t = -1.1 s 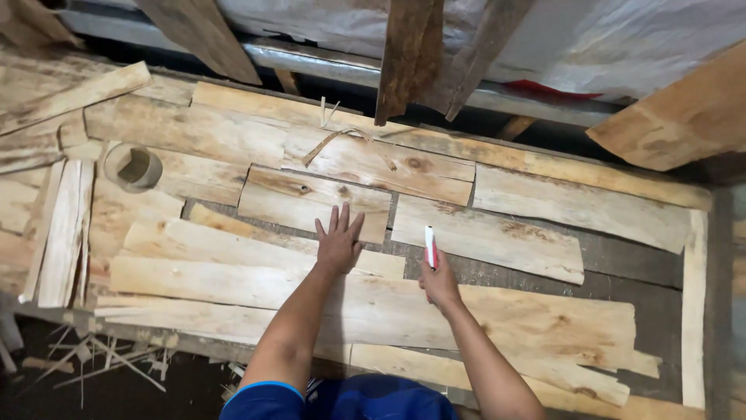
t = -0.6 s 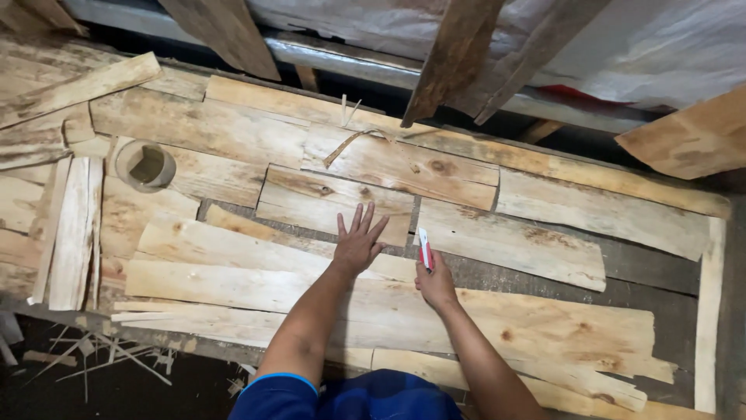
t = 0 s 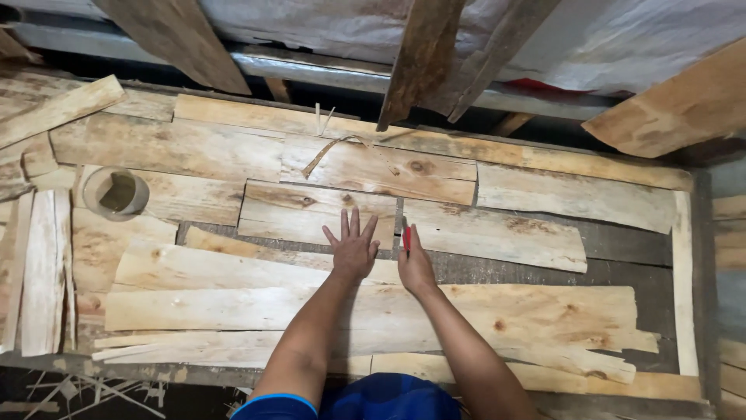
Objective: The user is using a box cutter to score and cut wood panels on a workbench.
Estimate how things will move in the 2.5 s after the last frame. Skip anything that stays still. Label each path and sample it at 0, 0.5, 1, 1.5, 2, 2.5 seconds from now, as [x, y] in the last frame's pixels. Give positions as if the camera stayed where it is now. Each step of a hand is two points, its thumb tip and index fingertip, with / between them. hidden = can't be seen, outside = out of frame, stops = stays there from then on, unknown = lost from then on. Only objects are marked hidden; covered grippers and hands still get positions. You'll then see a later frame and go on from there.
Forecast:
red and white box cutter: [406, 236] [401, 222] [397, 252] [442, 274] [493, 259] [488, 252]
left hand: [379, 242]/[374, 216] [377, 243]/[376, 213] [377, 243]/[376, 215] [382, 244]/[379, 215] [405, 240]/[396, 231] [406, 230]/[399, 235]
right hand: [403, 250]/[417, 223] [397, 233]/[411, 209] [392, 270]/[402, 244] [435, 286]/[444, 277] [486, 269]/[494, 262] [482, 262]/[490, 255]

